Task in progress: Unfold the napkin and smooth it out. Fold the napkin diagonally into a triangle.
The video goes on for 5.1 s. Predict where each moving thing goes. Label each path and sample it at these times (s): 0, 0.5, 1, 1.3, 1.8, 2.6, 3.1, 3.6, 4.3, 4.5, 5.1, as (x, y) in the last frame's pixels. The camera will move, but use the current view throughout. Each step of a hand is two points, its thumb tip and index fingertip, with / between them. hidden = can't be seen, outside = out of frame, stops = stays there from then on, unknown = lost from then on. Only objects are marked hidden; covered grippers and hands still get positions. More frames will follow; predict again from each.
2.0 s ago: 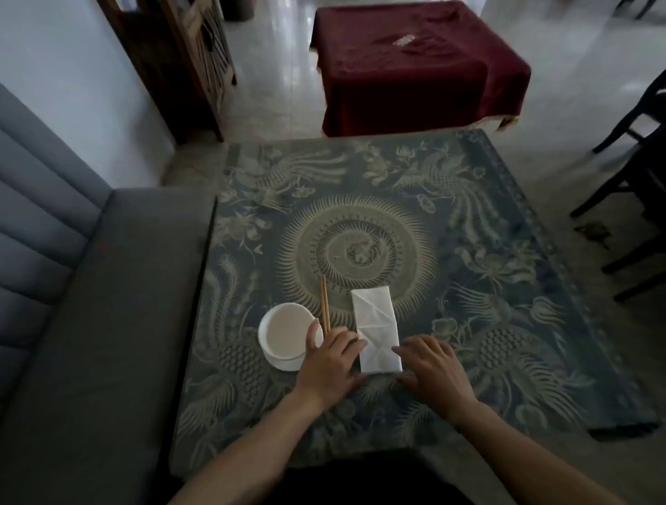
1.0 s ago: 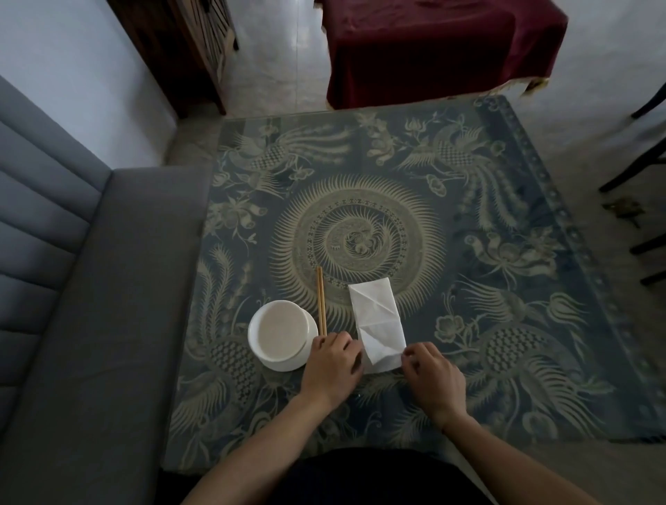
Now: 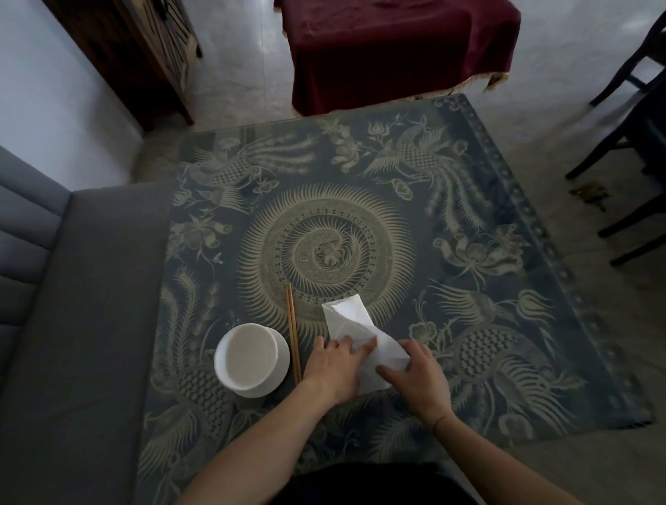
white paper napkin: (364, 344) (377, 339) (378, 341) (375, 340) (373, 341) (373, 340) (371, 342) stops
left hand: (355, 373)/(370, 335) (356, 376)/(371, 334) (359, 360)/(356, 330) (388, 364)/(366, 308) (383, 333)/(364, 307) (357, 331)/(337, 304) (358, 329)/(339, 302) (345, 326)/(328, 301) (342, 325)/(332, 304) (355, 314)/(351, 298) (398, 289)/(399, 282)
right hand: (379, 367)/(391, 354) (422, 350)/(429, 367) (414, 348)/(423, 335) (380, 356)/(382, 302) (380, 336)/(377, 305) (392, 329)/(402, 297) (386, 339)/(401, 306) (401, 340)/(417, 306) (410, 365)/(412, 323) (404, 376)/(400, 336) (391, 391)/(384, 355)

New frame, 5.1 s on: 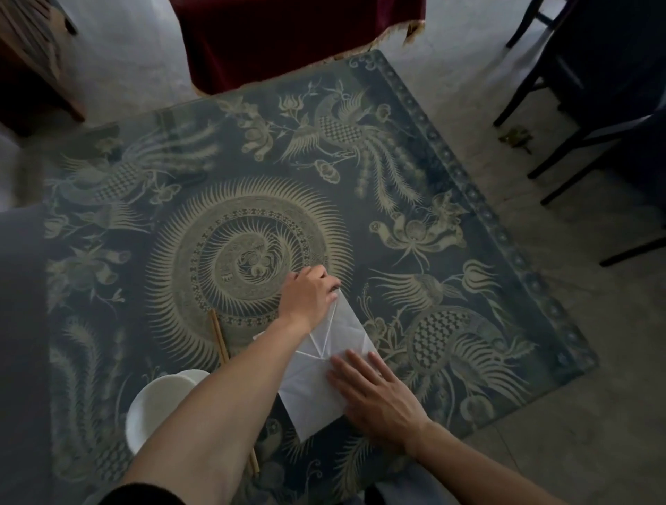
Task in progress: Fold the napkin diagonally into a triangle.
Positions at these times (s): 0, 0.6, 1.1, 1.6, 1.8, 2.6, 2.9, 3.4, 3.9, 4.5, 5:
white paper napkin: (321, 360) (319, 362) (325, 351) (332, 342) (323, 347) (329, 359) (330, 361) (326, 361) stops
left hand: (338, 289)/(338, 280) (336, 291)/(339, 290) (328, 284)/(331, 284) (315, 343)/(319, 340) (313, 368)/(317, 365) (314, 408)/(317, 402) (315, 409)/(317, 405) (311, 412)/(317, 405) (316, 376)/(320, 360) (327, 374)/(316, 337) (278, 354)/(255, 323)
right hand: (347, 406)/(333, 368) (348, 412)/(332, 370) (350, 383)/(336, 345) (336, 411)/(327, 370) (338, 409)/(326, 366) (359, 410)/(350, 378) (358, 409)/(351, 378) (388, 393)/(381, 364) (380, 373)/(372, 341) (339, 384)/(347, 340) (391, 371)/(399, 334)

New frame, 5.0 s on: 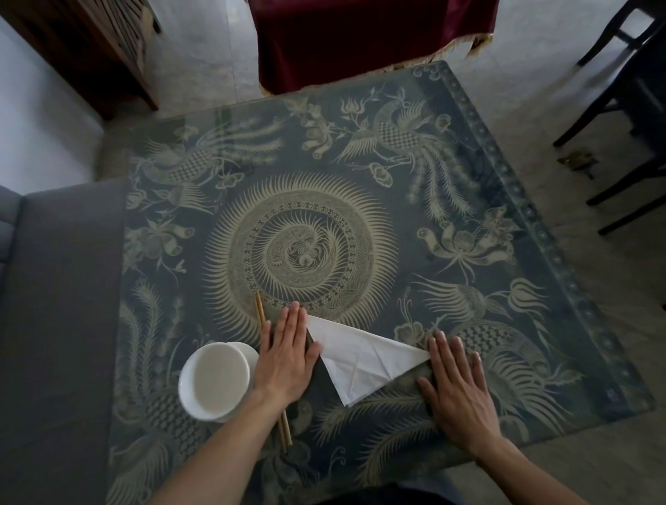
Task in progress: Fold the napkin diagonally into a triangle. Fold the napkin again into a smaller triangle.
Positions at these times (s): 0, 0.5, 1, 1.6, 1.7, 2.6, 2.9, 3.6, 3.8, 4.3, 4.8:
white paper napkin: (360, 359) (360, 357) (361, 357) (360, 359) (360, 358) (360, 359) (361, 359) (360, 360) (362, 360) (360, 355) (348, 342)
left hand: (317, 340)/(299, 308) (359, 377)/(350, 339) (341, 374)/(326, 338) (345, 421)/(334, 378) (346, 419)/(334, 376) (350, 369)/(338, 333) (342, 371)/(330, 338) (324, 328)/(312, 312) (324, 328)/(316, 320) (330, 320)/(329, 318) (339, 312)/(339, 308)
right hand: (424, 375)/(437, 340) (372, 386)/(378, 347) (397, 380)/(412, 343) (396, 403)/(393, 364) (399, 402)/(398, 364) (382, 389)/(393, 348) (391, 390)/(400, 351) (382, 391)/(381, 354) (382, 389)/(381, 357) (376, 391)/(379, 356) (361, 385)/(364, 343)

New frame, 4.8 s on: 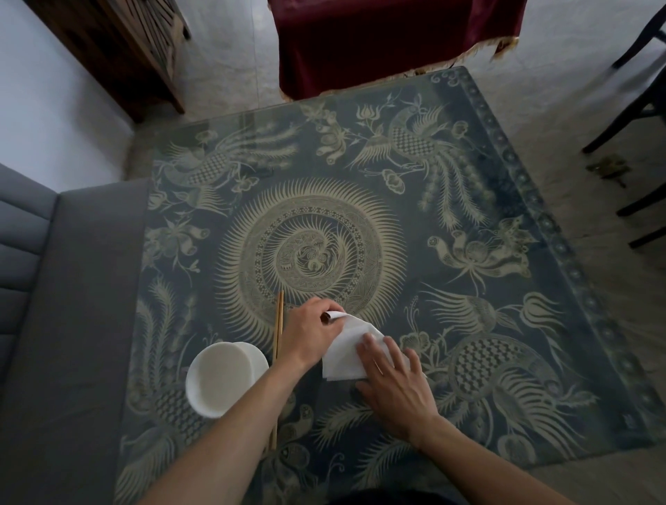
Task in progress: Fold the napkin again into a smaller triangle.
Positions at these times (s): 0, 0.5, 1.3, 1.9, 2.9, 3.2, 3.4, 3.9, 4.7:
white paper napkin: (352, 349) (367, 352) stops
left hand: (344, 319)/(344, 315) (368, 336)/(362, 335) (386, 368)/(389, 360) (389, 378)/(388, 375) (397, 376)/(397, 374) (393, 381)/(392, 376) (392, 383)/(391, 376) (379, 384)/(377, 363) (380, 377)/(368, 331)
right hand: (363, 393)/(369, 351) (383, 388)/(383, 357) (416, 417)/(410, 380) (424, 414)/(418, 381) (424, 418)/(418, 377) (424, 418)/(418, 378) (425, 418)/(416, 380) (421, 412)/(417, 376) (381, 375)/(387, 334)

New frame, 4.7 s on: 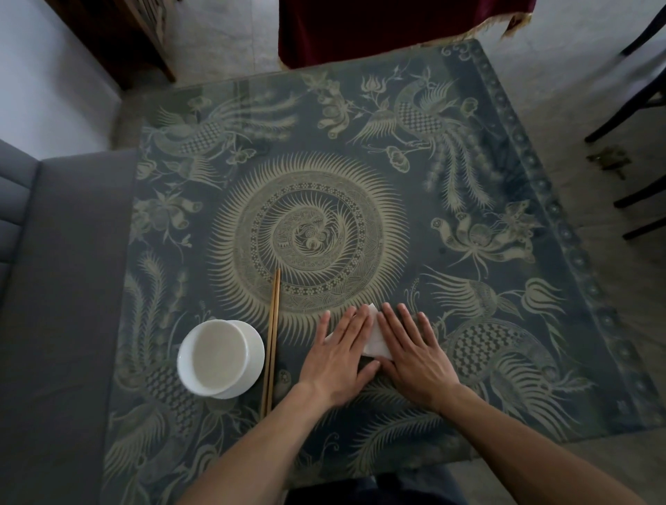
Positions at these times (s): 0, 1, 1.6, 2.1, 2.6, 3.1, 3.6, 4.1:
left hand: (378, 359)/(368, 312) (328, 387)/(318, 345) (368, 359)/(358, 316) (366, 360)/(358, 318) (354, 359)/(349, 320) (348, 367)/(340, 328) (337, 375)/(323, 336) (338, 345)/(328, 324)
right hand: (379, 357)/(386, 316) (374, 357)/(384, 313) (367, 355)/(371, 314) (407, 376)/(413, 337) (357, 357)/(366, 319) (382, 369)/(390, 328) (404, 375)/(414, 339) (368, 331)/(369, 290)

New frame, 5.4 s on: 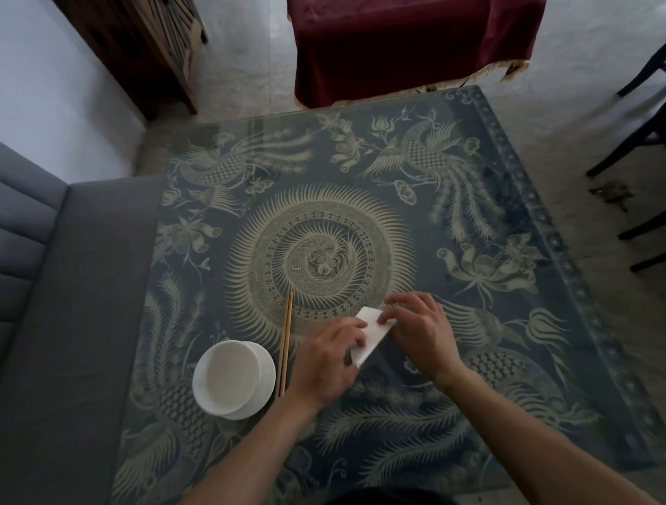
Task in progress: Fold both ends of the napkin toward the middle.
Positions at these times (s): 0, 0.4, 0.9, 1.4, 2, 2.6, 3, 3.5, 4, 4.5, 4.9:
white paper napkin: (368, 333) (374, 379) (377, 378) (375, 367) (374, 365) (372, 364) (372, 363) (373, 365) (375, 363) (373, 362) (376, 366)
left hand: (361, 352)/(360, 341) (372, 412)/(377, 403) (369, 408)/(372, 391) (368, 371)/(362, 370) (368, 376)/(361, 372) (384, 408)/(380, 361) (374, 415)/(363, 371) (365, 401)/(355, 358) (373, 412)/(373, 368) (403, 405)/(393, 361) (364, 370)/(354, 334)
right hand: (387, 330)/(385, 323) (403, 392)/(401, 378) (408, 396)/(410, 385) (404, 370)/(408, 369) (399, 372)/(413, 371) (392, 417)/(396, 370) (392, 420)/(389, 375) (390, 424)/(378, 380) (396, 433)/(390, 378) (396, 421)/(401, 375) (395, 424)/(403, 375)

